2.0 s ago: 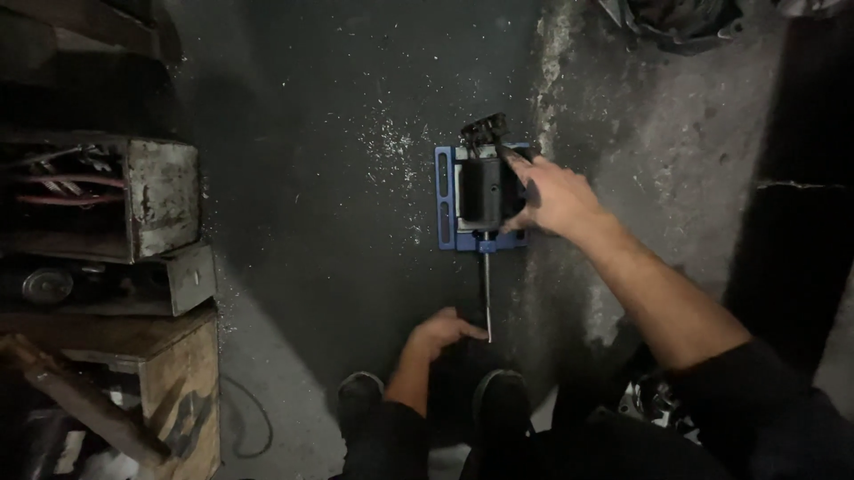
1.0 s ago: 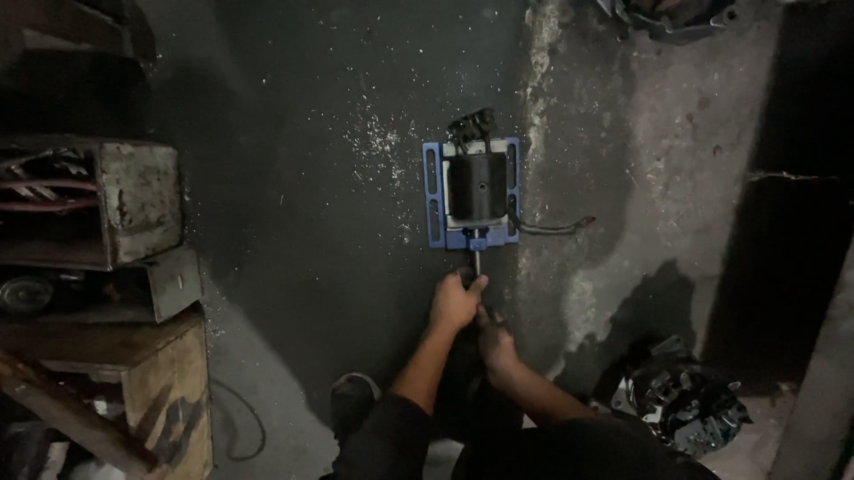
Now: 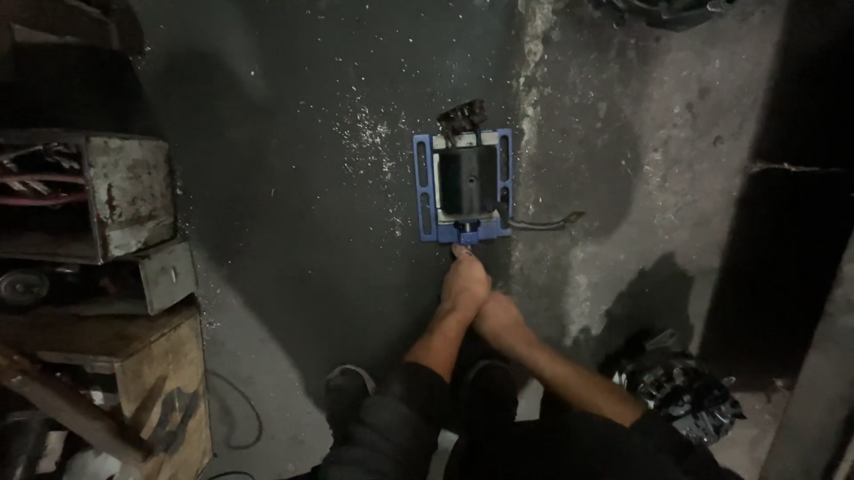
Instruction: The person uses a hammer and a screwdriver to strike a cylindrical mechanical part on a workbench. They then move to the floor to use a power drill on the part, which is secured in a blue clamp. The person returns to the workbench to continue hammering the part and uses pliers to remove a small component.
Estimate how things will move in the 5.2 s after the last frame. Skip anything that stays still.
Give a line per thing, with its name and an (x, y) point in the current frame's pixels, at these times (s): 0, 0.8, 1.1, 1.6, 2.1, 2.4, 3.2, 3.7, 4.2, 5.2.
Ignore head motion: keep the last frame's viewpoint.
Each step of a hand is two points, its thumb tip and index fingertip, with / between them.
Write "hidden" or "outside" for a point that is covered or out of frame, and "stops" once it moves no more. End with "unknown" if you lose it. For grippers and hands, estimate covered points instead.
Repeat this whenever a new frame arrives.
blue drill-press vise: (464, 213) (453, 219) (472, 180) stops
left hand: (478, 272)/(451, 247) (463, 274)/(447, 261) (444, 274)/(424, 260) outside unknown
right hand: (472, 310)/(475, 314) (496, 270)/(502, 260) (555, 218)/(543, 229) outside/(697, 469) unknown

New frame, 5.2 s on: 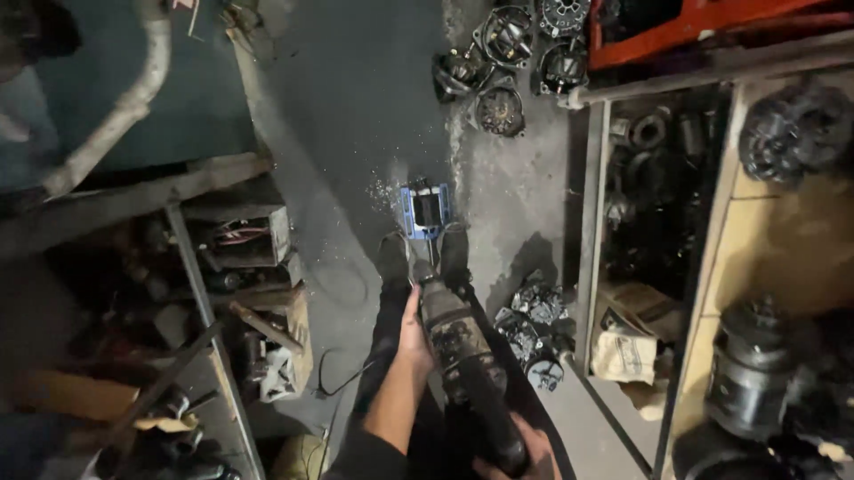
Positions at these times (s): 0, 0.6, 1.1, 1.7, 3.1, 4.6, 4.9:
gray corded power drill: (460, 353) (461, 285) (454, 279) (452, 274) (440, 249) (434, 252) (433, 254)
left hand: (416, 286)/(451, 292) (432, 253)/(452, 251) (429, 252)/(444, 249) (425, 247)/(440, 243) (466, 279)/(438, 266) (461, 271)/(452, 279) (462, 267)/(453, 275)
right hand: (485, 464)/(496, 412) (464, 348)/(473, 321) (452, 311)/(456, 297) (452, 310)/(462, 286) (445, 287)/(450, 289) (441, 297)/(449, 293) (439, 296)/(446, 292)

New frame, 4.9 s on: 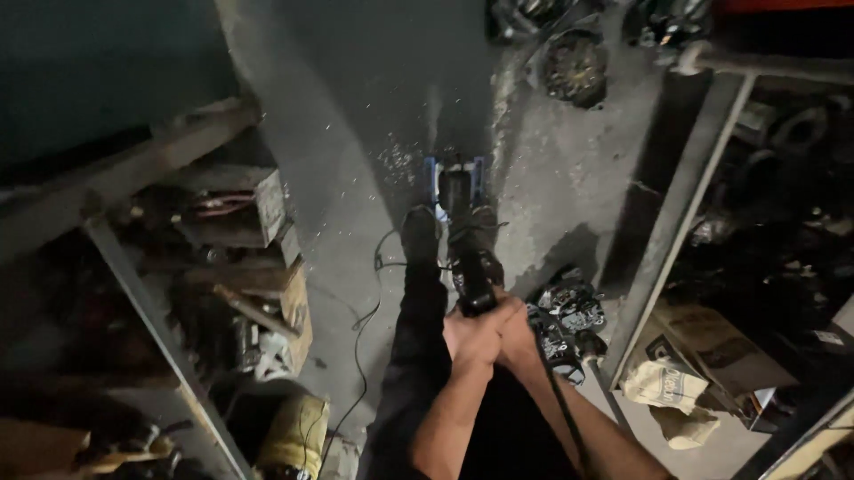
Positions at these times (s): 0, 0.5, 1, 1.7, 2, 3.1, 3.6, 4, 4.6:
left hand: (514, 297)/(498, 300) (524, 294)/(500, 297) (519, 294)/(493, 300) (522, 292)/(497, 295) (521, 294)/(492, 298) (515, 295)/(489, 307) (509, 290)/(492, 300) (493, 286)/(471, 297) (460, 271)/(450, 293)
right hand: (473, 315)/(482, 308) (481, 310)/(487, 300) (479, 302)/(482, 297) (482, 304)/(484, 297) (487, 304)/(487, 300) (472, 295)/(503, 285) (481, 296)/(486, 293) (467, 301)/(470, 287) (462, 310)/(480, 281)

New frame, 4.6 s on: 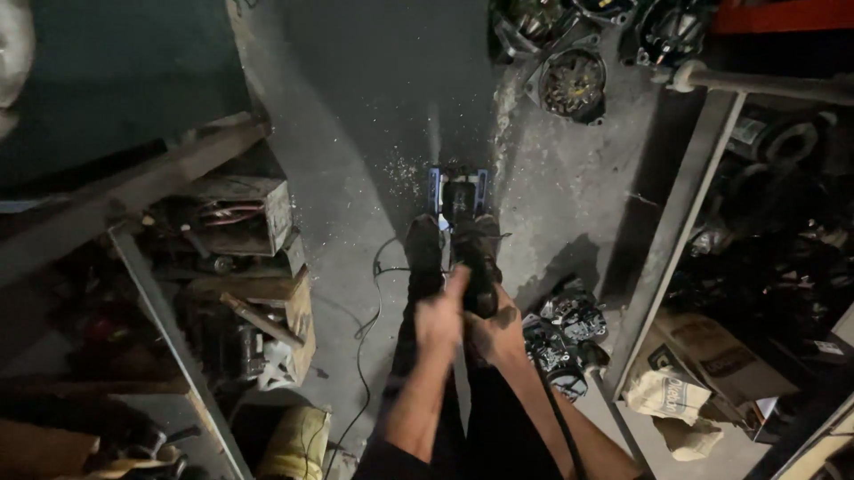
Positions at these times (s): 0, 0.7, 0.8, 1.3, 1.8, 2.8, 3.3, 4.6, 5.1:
gray corded power drill: (475, 273) (468, 273) (472, 274) (478, 278) (478, 282) (481, 286) (480, 277) hidden (395, 451)
left hand: (464, 277)/(454, 300) (451, 219)/(470, 238) (455, 219)/(473, 236) (456, 232)/(474, 233) (452, 238)/(471, 237) (456, 239)/(475, 239) (451, 235)/(468, 229) unknown
right hand: (466, 316)/(483, 288) (462, 331)/(475, 303) (462, 329)/(475, 304) (474, 336)/(487, 305) (473, 338)/(486, 309) (476, 343)/(487, 314) (474, 331)/(482, 302) unknown

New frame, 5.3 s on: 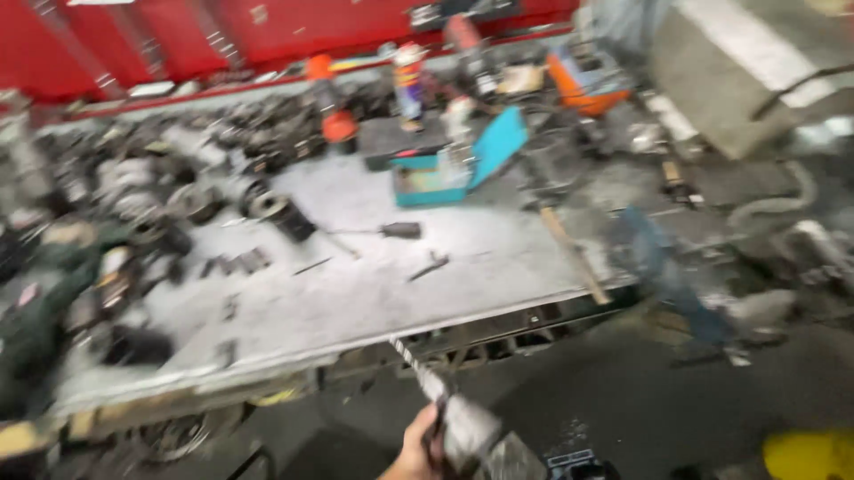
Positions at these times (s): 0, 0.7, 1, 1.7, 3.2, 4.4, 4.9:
blue drill-press vise: (572, 476) (572, 476) (572, 476) (572, 476) (572, 476) outside (508, 468)
black cylindrical motor housing with cable: (591, 476) (591, 476) (591, 476) (591, 476) (591, 476) outside outside
gray corded power drill: (486, 443) (368, 317) (374, 310) (380, 282) hidden hidden (361, 280)
left hand: (433, 409)/(460, 402) (339, 313)/(342, 308) (351, 303)/(349, 330) (368, 304)/(359, 325) unknown

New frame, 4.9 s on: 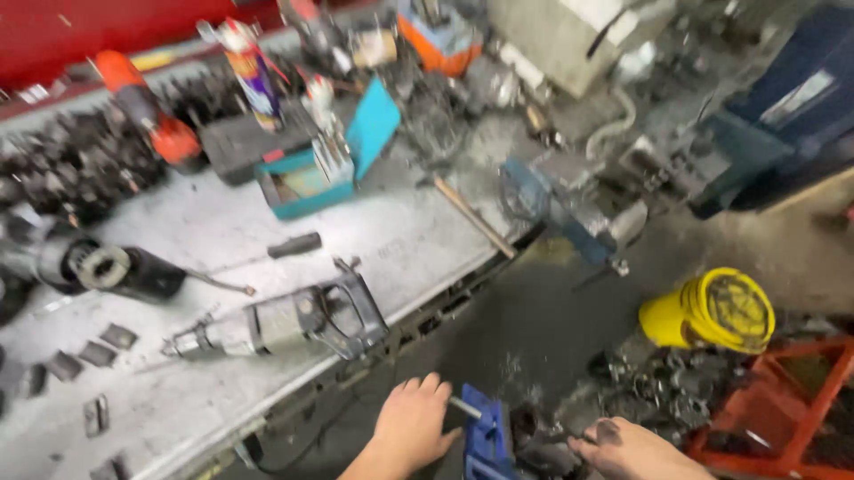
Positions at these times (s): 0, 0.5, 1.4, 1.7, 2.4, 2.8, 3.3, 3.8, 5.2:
blue drill-press vise: (494, 440) (477, 360) (430, 271) (432, 273) (431, 270) (429, 275) (437, 278) (432, 276) (439, 265)
black cylindrical motor housing with cable: (534, 440) (494, 310) (432, 238) (434, 245) (430, 240) (433, 239) (432, 252) (428, 248) (429, 243)
left hand: (458, 437)/(443, 398) (411, 395)/(398, 387) (432, 337)/(434, 353) (443, 330)/(442, 351) (448, 353)/(424, 351) (451, 250)/(438, 198) (453, 263)/(450, 228) (451, 259)/(446, 232) (437, 233)/(434, 212)
right hand: (587, 456)/(569, 440) (516, 292)/(545, 305) (469, 238)/(490, 245) (479, 257)/(481, 266) (467, 321)/(472, 302) (443, 349)/(436, 366) (479, 335)/(477, 352) (464, 329)/(466, 360) (465, 319)/(464, 345)

